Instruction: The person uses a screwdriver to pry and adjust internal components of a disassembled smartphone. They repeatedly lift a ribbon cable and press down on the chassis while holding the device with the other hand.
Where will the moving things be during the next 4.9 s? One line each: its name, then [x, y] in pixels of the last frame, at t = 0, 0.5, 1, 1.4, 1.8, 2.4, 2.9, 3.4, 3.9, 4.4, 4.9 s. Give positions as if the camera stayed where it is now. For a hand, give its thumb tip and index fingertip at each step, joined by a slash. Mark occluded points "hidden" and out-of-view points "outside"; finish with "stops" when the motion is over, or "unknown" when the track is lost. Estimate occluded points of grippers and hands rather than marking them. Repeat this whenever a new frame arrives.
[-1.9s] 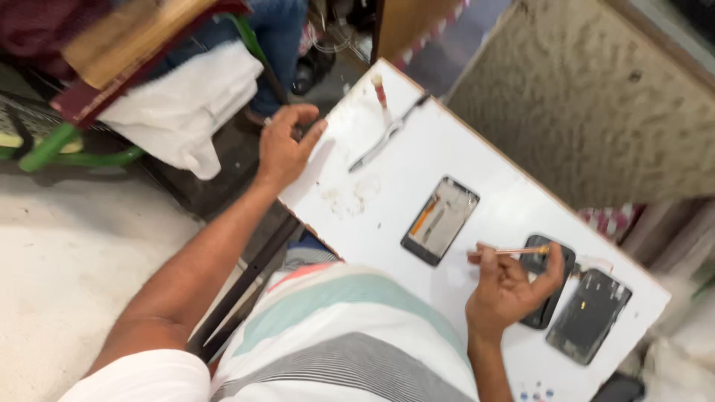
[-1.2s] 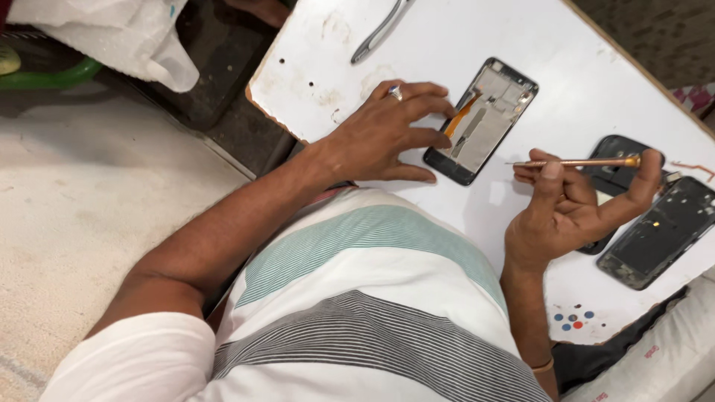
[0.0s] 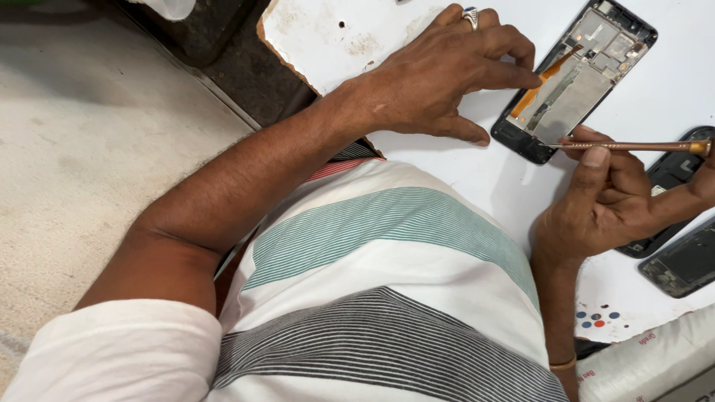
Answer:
opened smartphone chassis with orange ribbon cable: [574, 80] [561, 79] [563, 77] [561, 77] [562, 77] [560, 80] [561, 80] [559, 88] [549, 97] [570, 109] [550, 112]
copper-colored precision screwdriver: [635, 146] [583, 117] [569, 114] [571, 114] [565, 114] [562, 121] [554, 123] [543, 126] [540, 134] [516, 150] [538, 139]
left hand: [476, 150]/[531, 85] [483, 144]/[519, 95] [482, 141]/[516, 95] [482, 141]/[513, 96] [481, 142]/[514, 96] [492, 131]/[507, 98] [490, 131]/[505, 101] [487, 135]/[499, 108] [476, 137]/[502, 111] [468, 155]/[485, 129] [467, 168]/[496, 124]
right hand: [594, 160]/[695, 152] [557, 140]/[658, 123] [540, 135]/[626, 114] [542, 135]/[627, 114] [538, 135]/[616, 114] [536, 136]/[615, 120] [531, 132]/[598, 120] [525, 131]/[593, 117] [521, 138]/[585, 127] [493, 160]/[541, 147] [515, 153]/[587, 126]

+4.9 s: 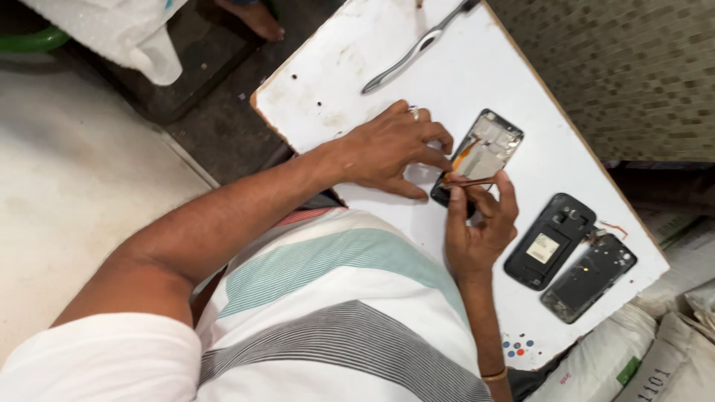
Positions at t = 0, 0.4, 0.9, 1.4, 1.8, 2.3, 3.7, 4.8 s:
copper-colored precision screwdriver: [473, 182] [468, 182] [472, 179] [469, 179] [462, 182] [458, 182] [462, 202] [470, 182]
right hand: [457, 192]/[503, 175] [453, 187]/[494, 175] [452, 184]/[498, 170] [449, 181]/[492, 169] [441, 187]/[484, 178] [440, 187]/[478, 178] [440, 187]/[475, 178] [451, 184]/[493, 173]

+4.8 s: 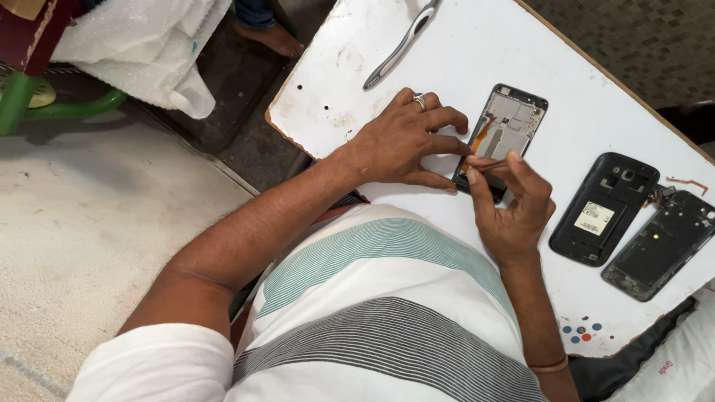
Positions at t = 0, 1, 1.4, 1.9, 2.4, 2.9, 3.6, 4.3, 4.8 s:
opened smartphone chassis with orange ribbon cable: [500, 143] [499, 148] [490, 160] [490, 162] [491, 165] [504, 145] [506, 124] [506, 127] [504, 96]
copper-colored precision screwdriver: [489, 166] [472, 176] [466, 186] [462, 188] [463, 187] [543, 185] [569, 185] [562, 187] [534, 172]
left hand: [450, 200]/[460, 153] [448, 199]/[457, 162] [442, 207]/[453, 170] [443, 210]/[453, 173] [442, 214]/[452, 178] [441, 180]/[459, 171] [467, 176]/[459, 116] [478, 152]/[472, 137] [453, 125]/[476, 131]
right hand: [471, 172]/[509, 153] [460, 181]/[492, 166] [456, 193]/[486, 176] [457, 198]/[479, 181] [452, 196]/[477, 175] [519, 188]/[590, 169] [550, 185]/[619, 180] [548, 188]/[561, 181] [506, 176]/[508, 162]

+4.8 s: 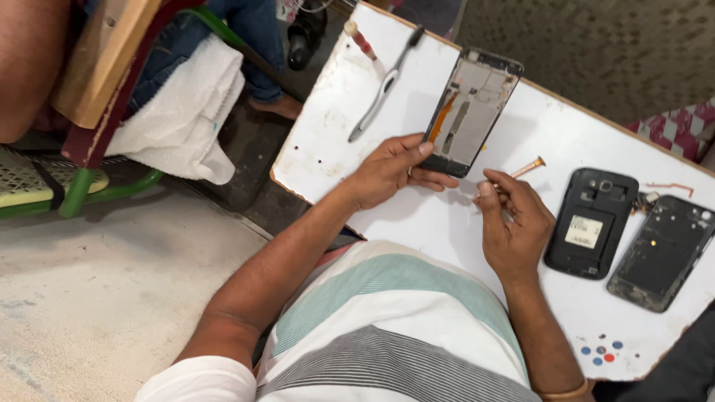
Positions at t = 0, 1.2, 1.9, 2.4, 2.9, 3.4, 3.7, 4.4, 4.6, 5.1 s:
opened smartphone chassis with orange ribbon cable: [470, 113] [480, 127] [480, 139] [460, 148] [455, 151] [448, 152] [448, 154] [487, 149] stops
copper-colored precision screwdriver: [511, 179] [509, 177] [508, 177] [497, 180] [492, 181] [483, 185] [483, 184] [514, 177] [513, 179] [510, 181]
left hand: [427, 145]/[452, 148] [442, 168]/[454, 179] [449, 185]/[450, 194] [435, 138]/[444, 159] [431, 133]/[435, 156] [428, 128]/[427, 154] [431, 131]/[425, 158] [457, 174]/[454, 188] [455, 167]/[456, 182] [454, 169]/[460, 177]
right hand: [483, 185]/[486, 173] [492, 182]/[490, 171] [493, 184]/[488, 173] [481, 189]/[477, 183] [473, 192]/[474, 187] [463, 195]/[465, 192] [462, 197]/[464, 197] [526, 176]/[500, 182] stops

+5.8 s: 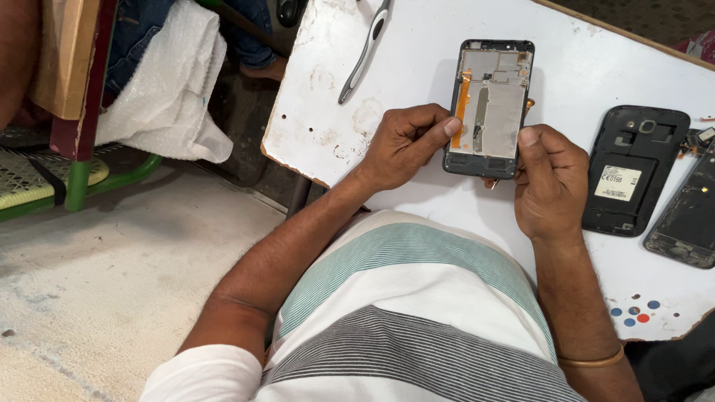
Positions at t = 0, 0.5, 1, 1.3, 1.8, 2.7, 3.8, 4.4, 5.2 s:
opened smartphone chassis with orange ribbon cable: [489, 109] [487, 115] [484, 120] [490, 125] [480, 135] [480, 134] [479, 133] [478, 133] [491, 96]
copper-colored precision screwdriver: [512, 141] [509, 152] [502, 166] [513, 176] [509, 173] [506, 174] [504, 175] [503, 174] hidden
left hand: [452, 125]/[455, 143] [451, 123]/[451, 148] [454, 123]/[440, 140] [455, 207]/[485, 139] [467, 168]/[477, 139] [468, 168]/[476, 138] [468, 167]/[476, 137] [466, 167]/[474, 137] [450, 142]/[447, 96]
right hand: [530, 133]/[503, 144] [532, 132]/[501, 147] [523, 139]/[490, 154] [546, 137]/[504, 149] [540, 152]/[494, 162] [538, 150]/[491, 159] [537, 150]/[489, 158] [536, 150]/[489, 157] [470, 160]/[481, 155]

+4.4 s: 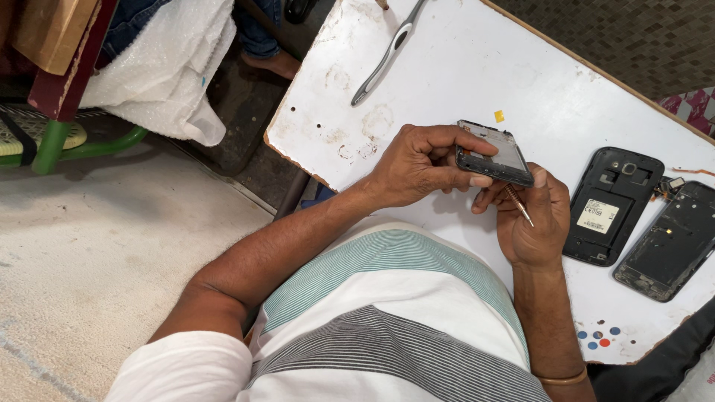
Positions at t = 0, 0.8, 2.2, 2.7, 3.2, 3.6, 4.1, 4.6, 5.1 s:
opened smartphone chassis with orange ribbon cable: [493, 152] [508, 119] [441, 115] [445, 125] [445, 130] [444, 132] [442, 121] hidden hidden
copper-colored precision screwdriver: [511, 193] hidden [470, 173] [478, 178] [473, 181] [476, 181] [477, 188] [467, 170] [472, 183]
left hand: [479, 182]/[488, 155] [466, 157]/[466, 113] [412, 80]/[480, 91] [415, 80]/[489, 106] [418, 83]/[490, 114] [414, 85]/[490, 114] [402, 65]/[500, 95] unknown
right hand: [545, 174]/[497, 175] [481, 176]/[490, 172] [444, 193]/[459, 167] [447, 197]/[459, 174] [443, 200]/[455, 178] [444, 200]/[454, 179] [452, 202]/[459, 189] [447, 186]/[451, 172] [451, 201]/[457, 187]

